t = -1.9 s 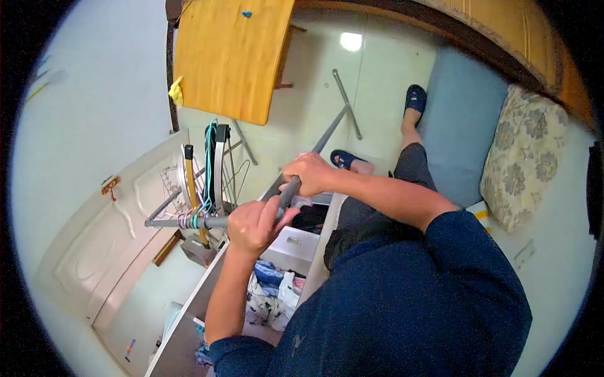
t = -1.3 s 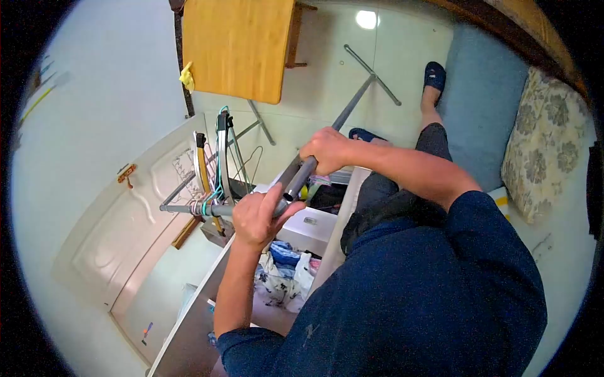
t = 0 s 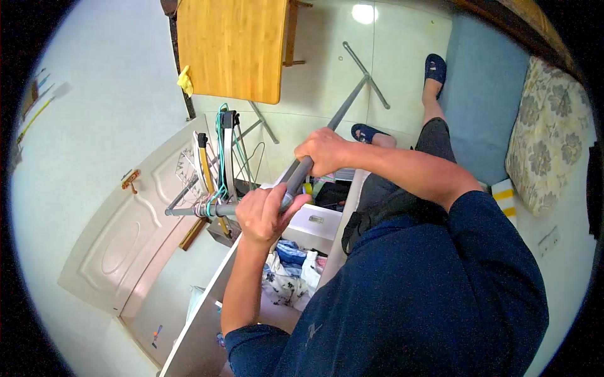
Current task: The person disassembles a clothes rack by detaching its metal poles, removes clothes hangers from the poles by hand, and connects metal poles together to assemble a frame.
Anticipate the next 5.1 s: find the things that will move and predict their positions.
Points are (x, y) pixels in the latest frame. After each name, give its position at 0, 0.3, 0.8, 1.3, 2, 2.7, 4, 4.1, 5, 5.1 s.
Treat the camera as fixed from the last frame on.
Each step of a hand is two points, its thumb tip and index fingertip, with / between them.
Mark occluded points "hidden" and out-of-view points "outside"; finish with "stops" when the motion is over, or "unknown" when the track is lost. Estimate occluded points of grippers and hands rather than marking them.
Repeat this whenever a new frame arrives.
grey upright pole with T-shaped foot: (336, 120) (335, 121) (332, 125) (332, 122) (323, 122) (327, 133) (313, 177) (319, 171) (331, 181) (332, 188)
grey clothes rack frame with top rail: (211, 210) (213, 211) (202, 217) (196, 222) (196, 223) (196, 221) (232, 152) (227, 145) (234, 248) (236, 254)
left hand: (303, 197)/(283, 186) (303, 193)/(285, 183) (302, 195)/(284, 189) (300, 197)/(284, 195) (299, 195)/(281, 195) (301, 201)/(284, 200) (304, 181)/(294, 178) (309, 173)/(303, 171) (289, 159)/(287, 171) (286, 173)/(289, 183)
right hand: (311, 169)/(309, 161) (312, 169)/(309, 163) (341, 108)/(324, 121) (331, 120)/(330, 127) (308, 160)/(313, 153) (304, 166)/(317, 160) (334, 146)/(324, 146) (330, 127)/(322, 126) (276, 208)/(263, 223) (277, 214)/(266, 228)

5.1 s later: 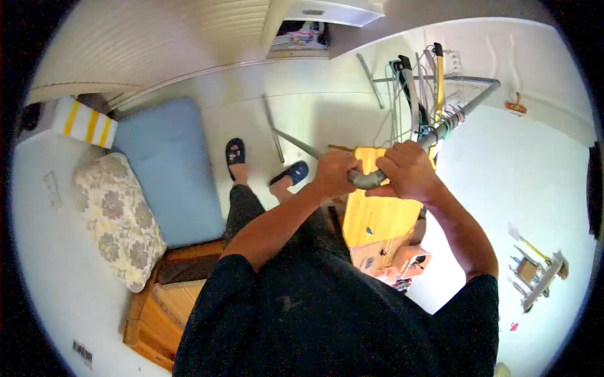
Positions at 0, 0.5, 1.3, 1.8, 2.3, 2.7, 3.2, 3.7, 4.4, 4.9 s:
grey upright pole with T-shaped foot: (311, 151) (312, 153) (316, 156) (318, 149) (317, 143) (322, 139) (321, 138) (320, 141) (319, 139) (314, 139)
left hand: (356, 178)/(355, 172) (360, 171)/(357, 165) (364, 170)/(366, 164) (369, 136)/(359, 150) (361, 159)/(359, 153) (365, 132)/(358, 141) (367, 155)/(361, 145) (369, 131)/(362, 140) (375, 150)/(365, 141) (378, 141)/(359, 137)
right hand: (371, 193)/(389, 169) (374, 183)/(381, 166) (374, 186)/(386, 167) (370, 172)/(384, 152) (372, 167)/(386, 154) (371, 163)/(388, 149) (371, 165)/(387, 146) (372, 159)/(390, 148) (368, 165)/(386, 145) (367, 155)/(386, 144)

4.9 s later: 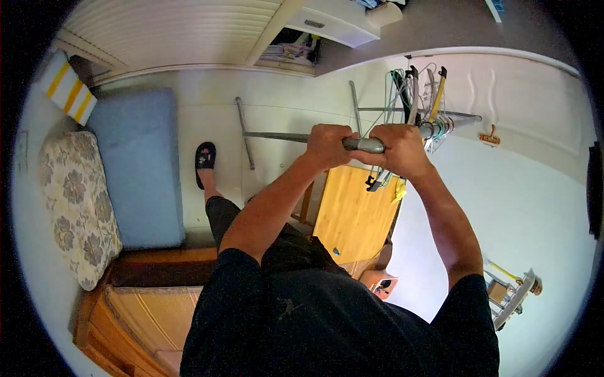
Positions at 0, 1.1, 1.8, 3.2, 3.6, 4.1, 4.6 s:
grey upright pole with T-shaped foot: (300, 138) (303, 137) (302, 137) (305, 136) (303, 140) (317, 155) (334, 150)
grey clothes rack frame with top rail: (428, 130) (429, 132) (440, 134) (430, 132) (436, 136) (447, 140) (458, 145)
left hand: (365, 146)/(346, 141) (360, 157)/(349, 146) (350, 146)/(345, 142) (361, 146)/(354, 139) (357, 147)/(351, 129) (341, 149)/(342, 130) (350, 149)/(352, 131)
right hand: (358, 154)/(378, 144) (355, 163)/(379, 146) (385, 158)/(384, 128) (352, 157)/(368, 136) (351, 160)/(367, 137) (345, 153)/(364, 131) (373, 145)/(386, 128)

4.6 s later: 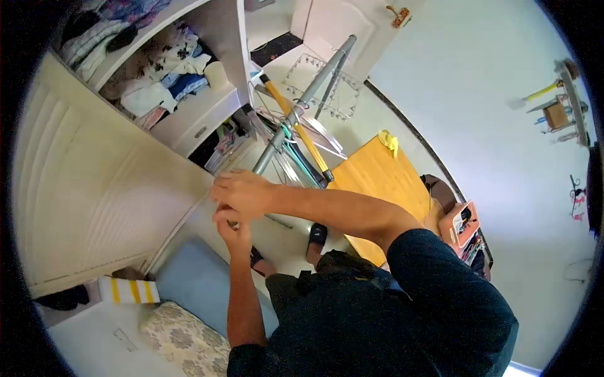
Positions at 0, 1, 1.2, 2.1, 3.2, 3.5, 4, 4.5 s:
grey upright pole with T-shaped foot: (234, 224) (239, 210) (235, 212) (238, 204) (226, 211) (226, 209) (225, 207) (223, 201)
grey clothes rack frame with top rail: (293, 118) (290, 118) (290, 118) (288, 115) (249, 134) (248, 136) (252, 132) (264, 114)
left hand: (243, 212)/(233, 204) (252, 204)/(243, 209) (250, 205)/(240, 207) (249, 201)/(240, 205) (254, 195)/(248, 192) (252, 193)/(244, 181) (255, 190)/(246, 177) (254, 195)/(245, 180)
right hand: (219, 220)/(223, 197) (303, 104)/(313, 100) (306, 88)/(310, 93) (308, 74)/(304, 83) (246, 190)/(242, 175) stops

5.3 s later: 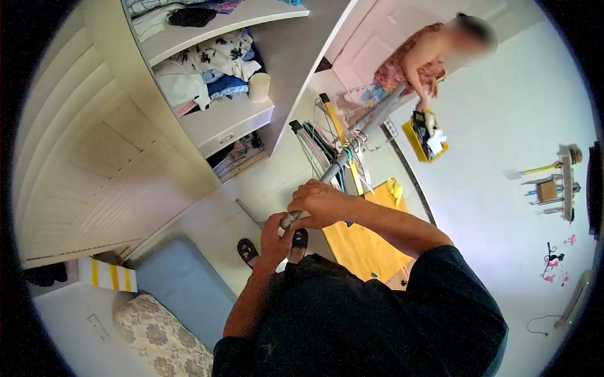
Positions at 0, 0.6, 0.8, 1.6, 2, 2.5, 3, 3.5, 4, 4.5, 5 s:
grey upright pole with T-shaped foot: (268, 226) (278, 223) (282, 222) (291, 218) (296, 214) (302, 215) (305, 220) (307, 222) (306, 222) (308, 219) (310, 217)
grey clothes rack frame with top rail: (344, 156) (354, 153) (361, 151) (355, 149) (355, 147) (354, 143) (351, 142) (353, 142) stops
bunch of wooden and pink hangers: (347, 147) (347, 147) (347, 147) (347, 147) (352, 142) (368, 158) (363, 172) (365, 170) (373, 173) (369, 175) (365, 177)
left hand: (295, 225)/(287, 215) (303, 223)/(293, 218) (306, 219)/(297, 216) (309, 214)/(299, 213) (307, 215)/(298, 214) (304, 215)/(296, 214) (302, 215)/(292, 215) (304, 215)/(295, 215) (301, 215)/(295, 212) (304, 213)/(295, 212) (308, 212)/(299, 211)
right hand: (298, 227)/(295, 212) (299, 226)/(292, 203) (303, 223)/(306, 209) (356, 176)/(375, 160) (350, 160)/(358, 142) (364, 157)/(361, 154) (356, 171)/(353, 170) (355, 175)/(360, 173) (368, 176)/(369, 176) (361, 176)/(360, 172) (355, 174)/(357, 170)

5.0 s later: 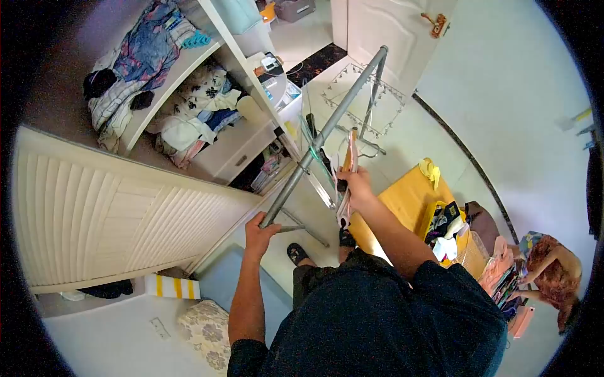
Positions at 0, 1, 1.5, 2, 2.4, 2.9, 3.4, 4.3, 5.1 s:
grey upright pole with T-shaped foot: (284, 229) (280, 230) (268, 230) (268, 230) (274, 234) (280, 238) (280, 239) (293, 237) (289, 236)
bunch of wooden and pink hangers: (349, 174) (346, 172) (342, 170) (346, 166) (352, 166) (346, 159) (346, 153) (407, 190) (403, 220)
left hand: (279, 225)/(273, 224) (279, 226)/(273, 224) (278, 226)/(273, 224) (278, 225)/(274, 222) (277, 227)/(273, 225) (275, 229)/(269, 226) (272, 232)/(267, 230) stops
right hand: (337, 174)/(342, 167) (332, 163)/(342, 159) (337, 160)/(336, 158) (340, 156)/(344, 154) (349, 153)/(348, 153) (339, 147)/(338, 146) (337, 147)/(334, 144) (400, 184)/(396, 183) (409, 235)/(416, 231)

